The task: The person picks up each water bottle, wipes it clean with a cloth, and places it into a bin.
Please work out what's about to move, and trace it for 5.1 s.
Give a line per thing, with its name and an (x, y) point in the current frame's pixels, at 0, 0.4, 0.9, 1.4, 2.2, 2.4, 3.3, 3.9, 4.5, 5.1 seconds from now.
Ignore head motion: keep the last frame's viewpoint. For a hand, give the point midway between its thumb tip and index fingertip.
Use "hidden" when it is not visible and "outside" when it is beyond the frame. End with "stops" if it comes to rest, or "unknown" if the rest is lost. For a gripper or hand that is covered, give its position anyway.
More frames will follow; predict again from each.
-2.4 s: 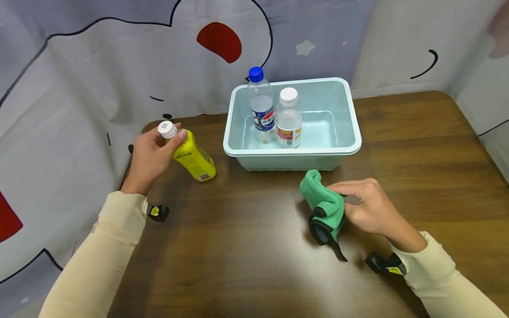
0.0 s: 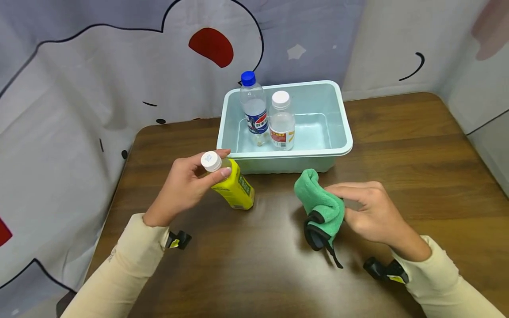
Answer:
yellow-labeled bottle with white cap: (232, 184) (252, 186) (278, 190) (291, 189) (295, 190) (294, 190) (299, 190) (300, 191) (297, 189) (301, 191)
green cloth with black trim: (321, 210) (323, 207) (323, 198) (318, 193) (315, 195) (316, 199) (327, 229) (336, 210) (324, 190) (325, 218)
left hand: (226, 164) (250, 167) (281, 172) (295, 171) (299, 168) (300, 169) (300, 171) (301, 167) (300, 168) (301, 172)
right hand: (325, 197) (327, 195) (328, 187) (321, 179) (316, 180) (320, 184) (320, 208) (327, 196) (323, 176) (322, 197)

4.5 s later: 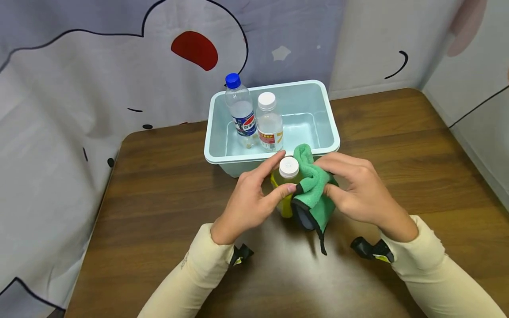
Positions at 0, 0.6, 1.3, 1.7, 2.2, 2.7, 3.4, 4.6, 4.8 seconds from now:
green cloth with black trim: (313, 191) (316, 218) (320, 202) (316, 187) (315, 194) (318, 226) (317, 192) (320, 219) (321, 220)
left hand: (288, 169) (289, 173) (285, 176) (282, 172) (289, 176) (287, 180) (278, 178) (285, 187) (282, 180)
right hand: (310, 176) (312, 196) (318, 188) (317, 171) (312, 177) (310, 204) (315, 178) (315, 200) (318, 201)

